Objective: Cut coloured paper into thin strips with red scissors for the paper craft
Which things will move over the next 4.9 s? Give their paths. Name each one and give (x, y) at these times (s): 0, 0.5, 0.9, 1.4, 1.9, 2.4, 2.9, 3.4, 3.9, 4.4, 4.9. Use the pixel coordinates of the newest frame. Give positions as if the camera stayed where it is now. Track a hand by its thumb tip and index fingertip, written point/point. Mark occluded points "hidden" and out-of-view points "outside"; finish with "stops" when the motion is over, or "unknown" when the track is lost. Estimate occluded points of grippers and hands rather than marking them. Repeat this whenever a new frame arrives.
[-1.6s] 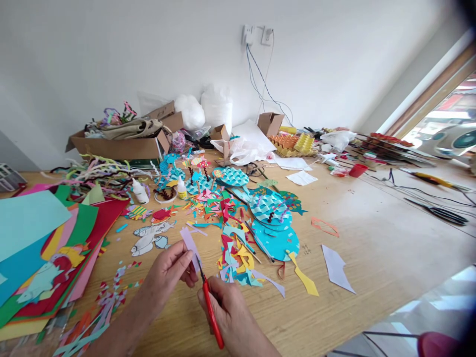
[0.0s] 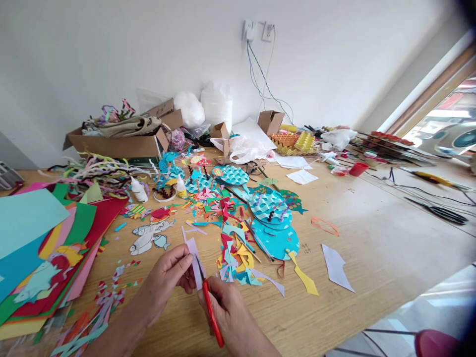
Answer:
red-handled scissors: (207, 296) (207, 295) (208, 297) (208, 296) (208, 296) (207, 293) (210, 282) (216, 261) (204, 299) stops
narrow lilac paper piece: (195, 262) (195, 265) (198, 272) (198, 272) (200, 276) (200, 276) (194, 265) (192, 253) (175, 239) (181, 239) (183, 240)
left hand: (198, 257)/(196, 270) (200, 260)/(197, 274) (201, 265)/(201, 278) (199, 259)/(195, 275) (199, 261)/(198, 274) (200, 261)/(197, 275) (193, 252)/(189, 268) (199, 263)/(196, 277) (188, 253)/(186, 262) (193, 253)/(192, 261) (194, 254)/(193, 263)
right hand: (202, 289)/(206, 309) (201, 288)/(202, 309) (202, 286)/(195, 309) (203, 287)/(206, 309) (202, 284)/(199, 306) (198, 281)/(195, 304) (200, 272)/(202, 291) (195, 274)/(205, 267) (199, 295)/(205, 316) (198, 292)/(205, 312) (199, 289)/(205, 311)

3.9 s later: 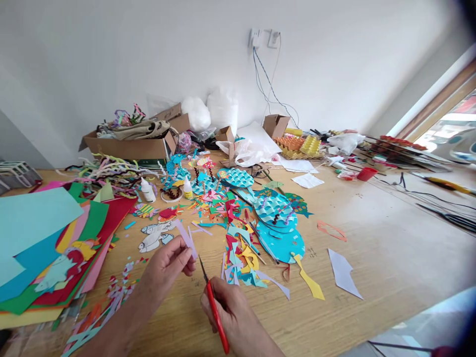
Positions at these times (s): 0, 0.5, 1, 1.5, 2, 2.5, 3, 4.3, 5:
narrow lilac paper piece: (184, 237) (189, 238) (191, 238) (192, 239) (192, 242) (194, 244) (196, 246) (199, 250) (202, 258)

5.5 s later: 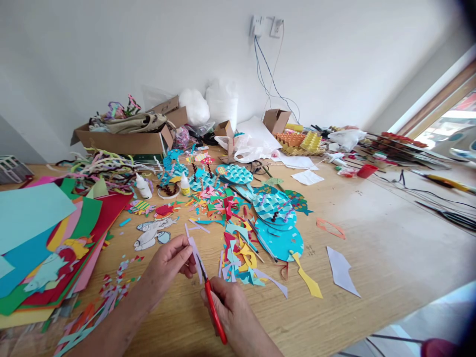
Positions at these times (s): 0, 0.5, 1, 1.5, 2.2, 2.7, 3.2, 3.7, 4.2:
red-handled scissors: (210, 296) (211, 296) (210, 296) (209, 296) (206, 297) (207, 297) (208, 295) (284, 284) (334, 287)
narrow lilac paper piece: (196, 258) (199, 263) (200, 265) (200, 270) (200, 279) (201, 280) (199, 279) (178, 273) (171, 271)
left hand: (197, 248)/(194, 260) (201, 251)/(199, 262) (202, 254)/(199, 265) (203, 257)/(200, 270) (203, 263)/(197, 275) (205, 265)/(199, 278) (198, 264)/(195, 275) (184, 267)/(178, 264) (176, 271)/(180, 263)
right hand: (203, 288)/(215, 308) (203, 286)/(210, 309) (203, 286)/(211, 307) (203, 286)/(207, 309) (200, 288)/(200, 307) (201, 287)/(198, 306) (204, 284)/(204, 307) (281, 288)/(283, 298) (336, 285)/(341, 303)

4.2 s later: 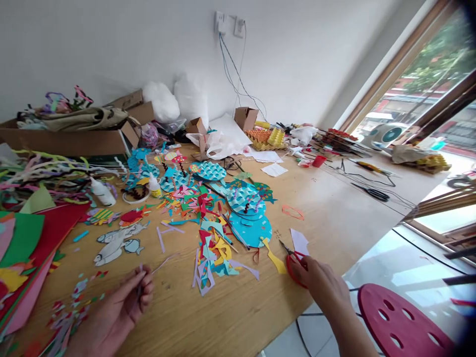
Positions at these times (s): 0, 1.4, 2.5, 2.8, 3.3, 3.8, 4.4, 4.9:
narrow lilac paper piece: (141, 281) (136, 286) (128, 288) (134, 282) (143, 283) stops
thin lilac paper strip: (196, 269) (196, 269) (148, 264) (159, 258) hidden hidden hidden hidden
left hand: (146, 279)/(150, 271) (146, 277)/(147, 275) (138, 280)/(139, 278) (141, 274)/(143, 267) (146, 268)/(146, 265) (144, 270)/(144, 269) (145, 271)/(147, 271) (143, 271)/(148, 263)
right hand: (296, 260)/(301, 274) (195, 254)/(196, 258) (169, 260)/(168, 261) (172, 252)/(171, 255) (179, 237)/(177, 239) (179, 231)/(181, 225) (158, 246)/(162, 243) (171, 241)/(174, 246)

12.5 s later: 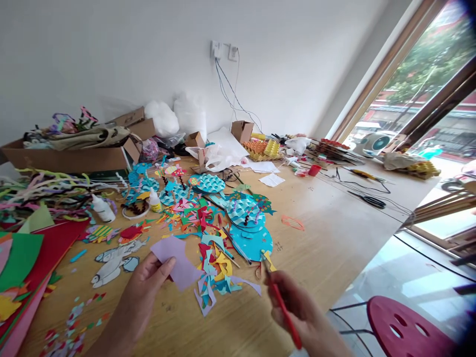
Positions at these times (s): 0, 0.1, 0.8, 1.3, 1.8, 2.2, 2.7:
red-handled scissors: (280, 299) (251, 302) (206, 279) (193, 308) (189, 309) stops
wide notched lilac paper piece: (177, 261) (172, 260) (155, 256) (145, 249) (150, 255) (152, 255) (155, 264)
left hand: (177, 257)/(177, 248) (174, 256)/(176, 247) (178, 272)/(172, 283) (169, 266)/(172, 264) (175, 273)/(179, 271) (170, 273)/(175, 268) (170, 273)/(173, 275)
right hand: (271, 303)/(267, 291) (241, 308)/(242, 300) (185, 272)/(192, 277) (184, 303)/(190, 319) (179, 301)/(184, 322) (173, 303)/(189, 322) (171, 306)/(187, 323)

